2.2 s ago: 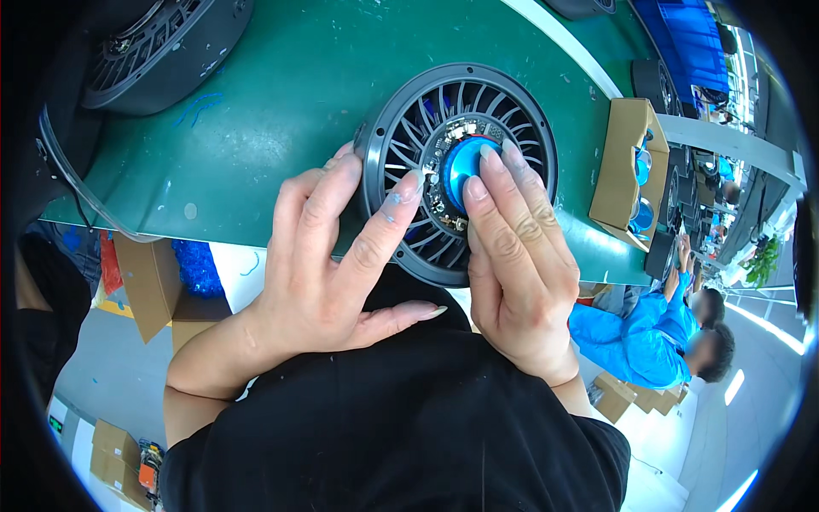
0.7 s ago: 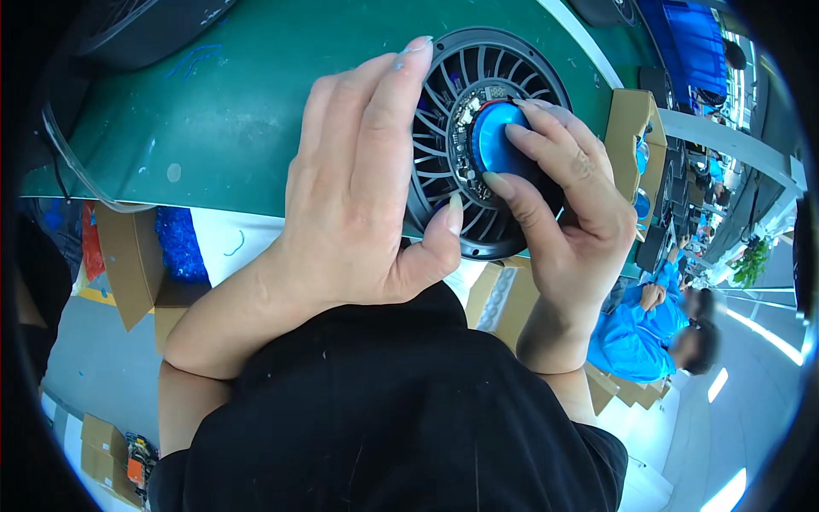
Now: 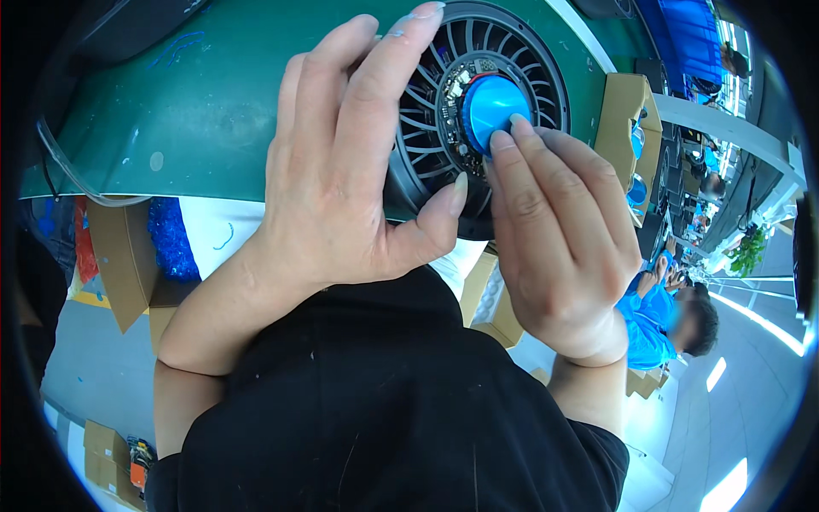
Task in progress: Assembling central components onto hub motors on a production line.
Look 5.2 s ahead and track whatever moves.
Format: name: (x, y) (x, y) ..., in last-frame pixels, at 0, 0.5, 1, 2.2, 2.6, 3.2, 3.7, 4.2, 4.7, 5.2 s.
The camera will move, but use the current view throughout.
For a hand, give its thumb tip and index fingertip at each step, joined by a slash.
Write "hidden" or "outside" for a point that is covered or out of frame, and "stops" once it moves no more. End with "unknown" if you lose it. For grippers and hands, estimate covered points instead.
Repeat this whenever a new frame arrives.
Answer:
black round vented motor housing: (476, 118) (473, 119) (482, 118) (466, 111) (494, 151) (478, 161) (484, 57) outside outside outside
black round vented motor housing: hidden hidden hidden hidden hidden hidden outside (606, 14) (432, 96) (432, 96)
round metal cap: (496, 114) (497, 116) (497, 116) (507, 117) (504, 154) (500, 164) (490, 52) outside outside outside
left hand: (445, 194)/(425, 22) (444, 197)/(468, 50) (466, 83)/(473, 65) (435, 116)/(419, 11) (478, 222)/(396, 16) (448, 277)/(429, 60) (444, 153)/(413, 5) outside unknown
right hand: (507, 175)/(512, 139) (532, 143)/(527, 125) (509, 164)/(531, 124) (473, 169)/(502, 137) (471, 198)/(516, 150) (483, 198)/(513, 156) outside (631, 36)/(619, 28) (559, 164)/(560, 115) (602, 114)/(607, 102)

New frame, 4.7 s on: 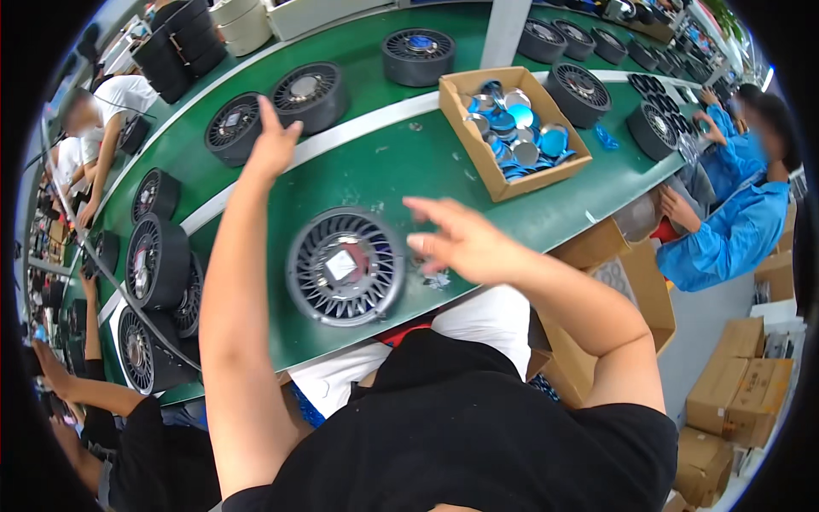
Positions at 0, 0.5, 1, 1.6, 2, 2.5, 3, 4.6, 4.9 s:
black round vented motor housing: (308, 96) (402, 67) stops
black round vented motor housing: (346, 266) (346, 266) (354, 270) (366, 270) (368, 271) (367, 271) (364, 272) (355, 268) (355, 268)
round metal cap: (303, 87) (402, 54) stops
round metal cap: hidden hidden (515, 111) (352, 261) (359, 266) stops
left hand: (297, 120)/(256, 97) (267, 304)/(252, 275) (298, 275)/(292, 253) (328, 306)/(306, 315) (332, 307)/(309, 314) (330, 309)/(309, 311) (329, 312)/(309, 311) (315, 297)/(290, 289) (342, 274)/(327, 266)
right hand: (420, 236)/(409, 200) (486, 125)/(481, 111) (519, 114)/(521, 101) (370, 261)/(341, 254) (376, 292)/(350, 273) (368, 300)/(348, 274) (367, 285)/(342, 269) (367, 268)/(341, 266) (372, 266)/(352, 255)

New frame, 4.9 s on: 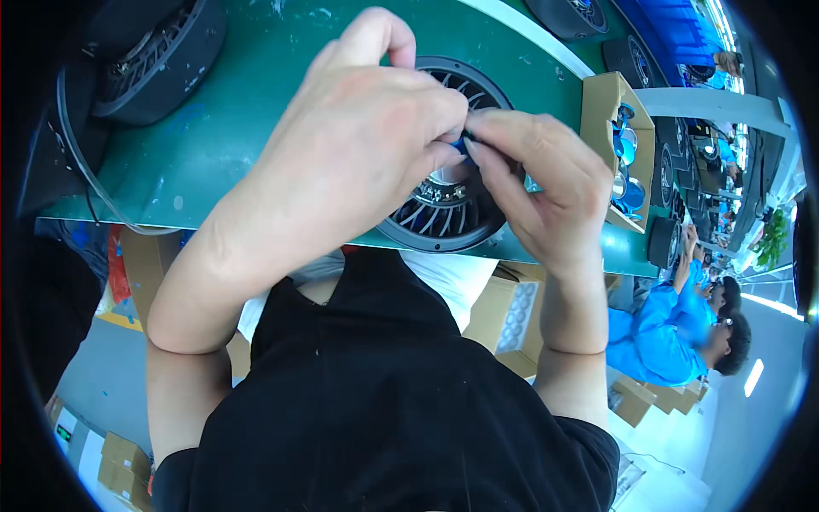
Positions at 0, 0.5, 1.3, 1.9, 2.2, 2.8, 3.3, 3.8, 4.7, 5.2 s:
black round vented motor housing: (438, 156) (438, 156) outside outside stops
black round vented motor housing: hidden outside outside (421, 142) (421, 142) (446, 152) (451, 155) (454, 152) (475, 154) (475, 154)
round metal cap: (448, 161) (444, 135) outside outside stops
round metal cap: hidden hidden hidden hidden hidden (517, 140) (472, 145) (468, 149) (535, 165) (525, 165)
blue protective film: (458, 145) hidden hidden outside (285, 72) hidden hidden hidden hidden hidden
blue protective film: hidden hidden hidden hidden hidden hidden hidden hidden (489, 157) (300, 154)
left hand: (434, 150)/(429, 125) (269, 84)/(264, 56) outside outside (290, 63)/outside (427, 131)/(416, 60) (426, 132)/(421, 66) (425, 128)/(424, 55) (466, 156)/(467, 148) (314, 59)/(318, 66)
right hand: (474, 169)/(476, 140) (457, 180)/(459, 164) outside (610, 135)/(615, 121) (589, 102)/(591, 91) (547, 128)/(534, 107) (481, 183)/(474, 141) (477, 194)/(467, 149) (467, 174)/(499, 126) (463, 203)/(475, 147)

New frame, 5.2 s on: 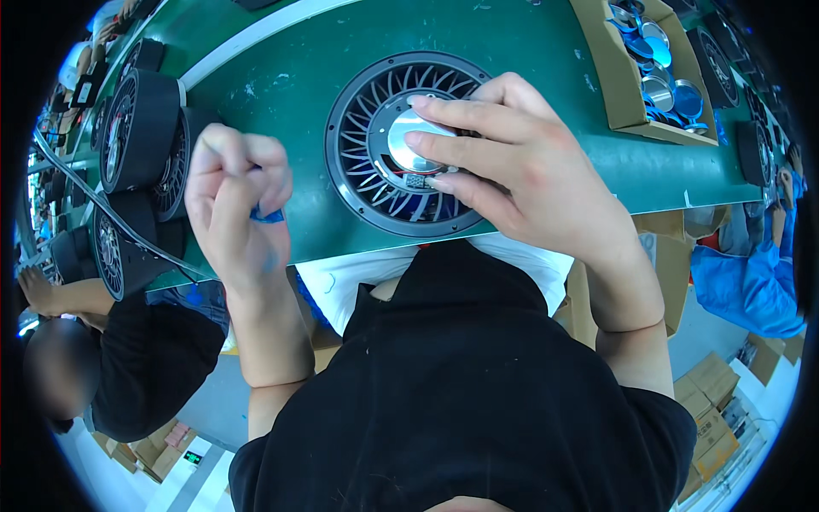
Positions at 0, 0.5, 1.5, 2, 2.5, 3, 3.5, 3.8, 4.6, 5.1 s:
black round vented motor housing: (416, 143) (412, 138) outside outside stops
black round vented motor housing: (223, 0) (223, 0) (415, 58) (410, 127) (448, 119) (439, 144) (454, 147) (450, 148) (443, 138) (435, 138)
round metal cap: (418, 141) (418, 138) outside outside stops
round metal cap: hidden hidden hidden hidden (663, 59) (599, 45) (464, 143) (475, 139) (465, 131) (463, 120)
blue protective film: (267, 214) hidden hidden (265, 64) hidden hidden hidden hidden hidden hidden
left hand: (239, 159)/(253, 154) (371, 177)/(355, 145) (238, 17)/(272, 26) (262, 16)/(278, 16) (366, 113)/(365, 85) (368, 170)/(327, 132) (377, 153)/(345, 114) (376, 155)/(346, 115) (399, 135)/(404, 101) (400, 135)/(410, 107)
right hand: (454, 187)/(418, 135) (428, 170)/(404, 105) (470, 35)/(459, 26) (628, 54)/(626, 42) (660, 59)/(665, 35) (600, 74)/(597, 32) (441, 181)/(423, 145) (448, 171)/(431, 140) (442, 166)/(424, 142) (469, 183)/(438, 153)

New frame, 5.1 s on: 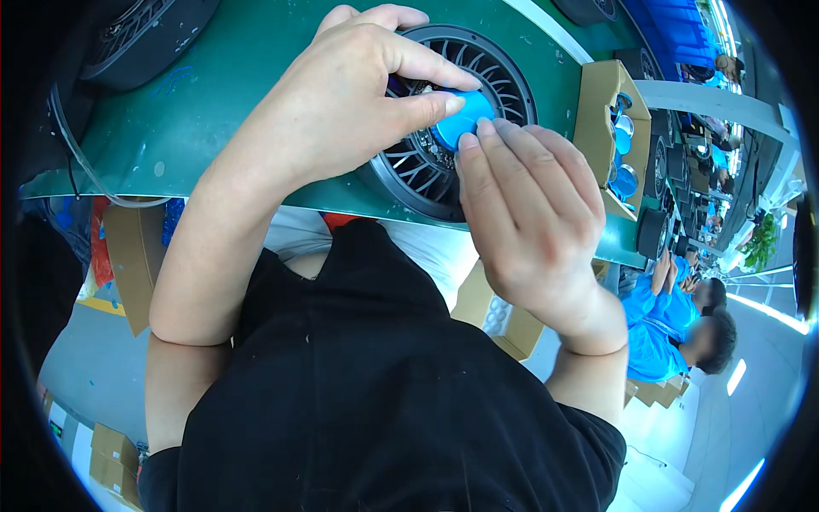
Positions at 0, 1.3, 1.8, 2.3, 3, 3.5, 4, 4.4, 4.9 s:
black round vented motor housing: (448, 124) (449, 123) (448, 121) (467, 123) outside outside outside hidden hidden
black round vented motor housing: hidden hidden hidden hidden hidden hidden outside (420, 122) (424, 136)
round metal cap: (462, 119) (461, 117) (461, 115) (509, 123) outside outside outside hidden hidden
round metal cap: hidden hidden hidden hidden hidden (609, 127) (642, 149) (550, 122) (483, 122)
blue protective film: (462, 119) outside hidden hidden hidden hidden (293, 103) (297, 138) (305, 187)
left hand: (438, 106)/(461, 87) outside (403, 164)/(350, 98) (393, 136)/(350, 81) outside unknown
right hand: (483, 182)/(478, 144) (466, 173)/(458, 134) (449, 170)/(449, 116) (417, 174)/(435, 114) (601, 146)/(611, 130) (607, 142)/(616, 127) (646, 154)/(655, 143) (585, 139)/(568, 89) (509, 135)/(500, 90)

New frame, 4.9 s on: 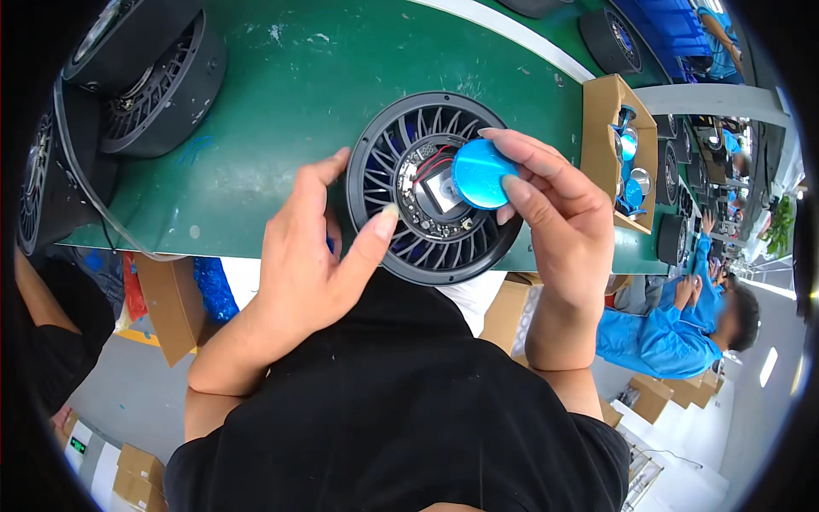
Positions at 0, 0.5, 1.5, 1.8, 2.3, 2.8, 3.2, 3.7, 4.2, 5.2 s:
round metal cap: (485, 174) (453, 188) (461, 191) (462, 192) (456, 191) (448, 195) (456, 197) (452, 199) (444, 202) (450, 206)
left hand: (388, 220)/(347, 160) (399, 229)/(345, 163) (401, 176)/(414, 99) (399, 176)/(406, 102) (383, 159)/(395, 101) (379, 181)/(400, 105) (396, 185)/(406, 109) (387, 187)/(396, 117) (402, 189)/(397, 119) (400, 196)/(395, 129)
right hand: (510, 183)/(498, 140) (458, 224)/(468, 177) (458, 231)/(464, 186) (458, 235)/(465, 188) (456, 233)/(465, 186) (448, 240)/(457, 188) (453, 240)/(461, 191) (461, 241)/(455, 192) (460, 239)/(453, 200) (460, 242)/(455, 202)

